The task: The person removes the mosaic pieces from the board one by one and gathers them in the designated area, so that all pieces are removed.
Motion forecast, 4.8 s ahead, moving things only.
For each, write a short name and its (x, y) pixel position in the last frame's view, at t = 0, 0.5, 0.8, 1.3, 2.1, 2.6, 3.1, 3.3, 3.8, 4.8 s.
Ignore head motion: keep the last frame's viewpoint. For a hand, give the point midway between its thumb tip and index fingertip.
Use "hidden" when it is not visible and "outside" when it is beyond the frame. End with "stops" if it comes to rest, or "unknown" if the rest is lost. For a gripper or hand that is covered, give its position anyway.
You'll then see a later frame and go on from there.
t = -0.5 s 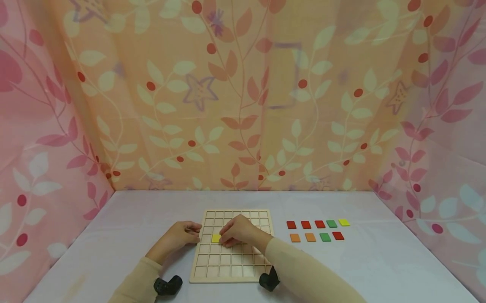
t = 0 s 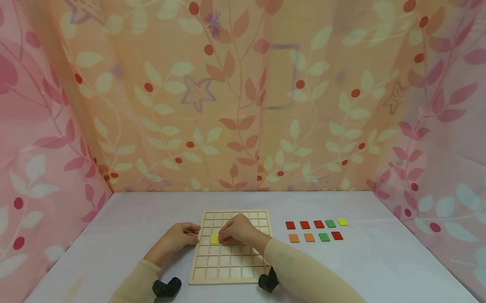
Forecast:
yellow square mosaic tile: (215, 240) (215, 240) (220, 237) (236, 234) (261, 237) (278, 234) (293, 229) (301, 229) (321, 228) (348, 230)
right hand: (216, 238) (215, 238) (220, 235) (237, 231) (263, 233) (280, 232) (296, 227) (303, 227) (322, 225) (351, 227)

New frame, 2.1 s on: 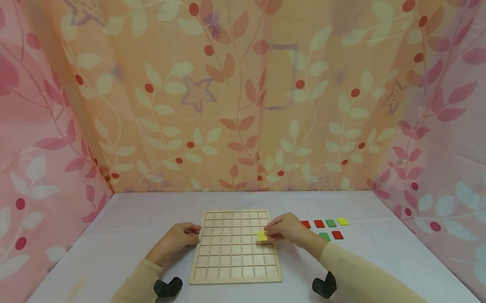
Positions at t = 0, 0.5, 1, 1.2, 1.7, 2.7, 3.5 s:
yellow square mosaic tile: (262, 237) (279, 234) (294, 229) (301, 228) (321, 227) (348, 230) (350, 233)
right hand: (264, 233) (281, 231) (296, 227) (303, 227) (323, 225) (351, 227) (352, 230)

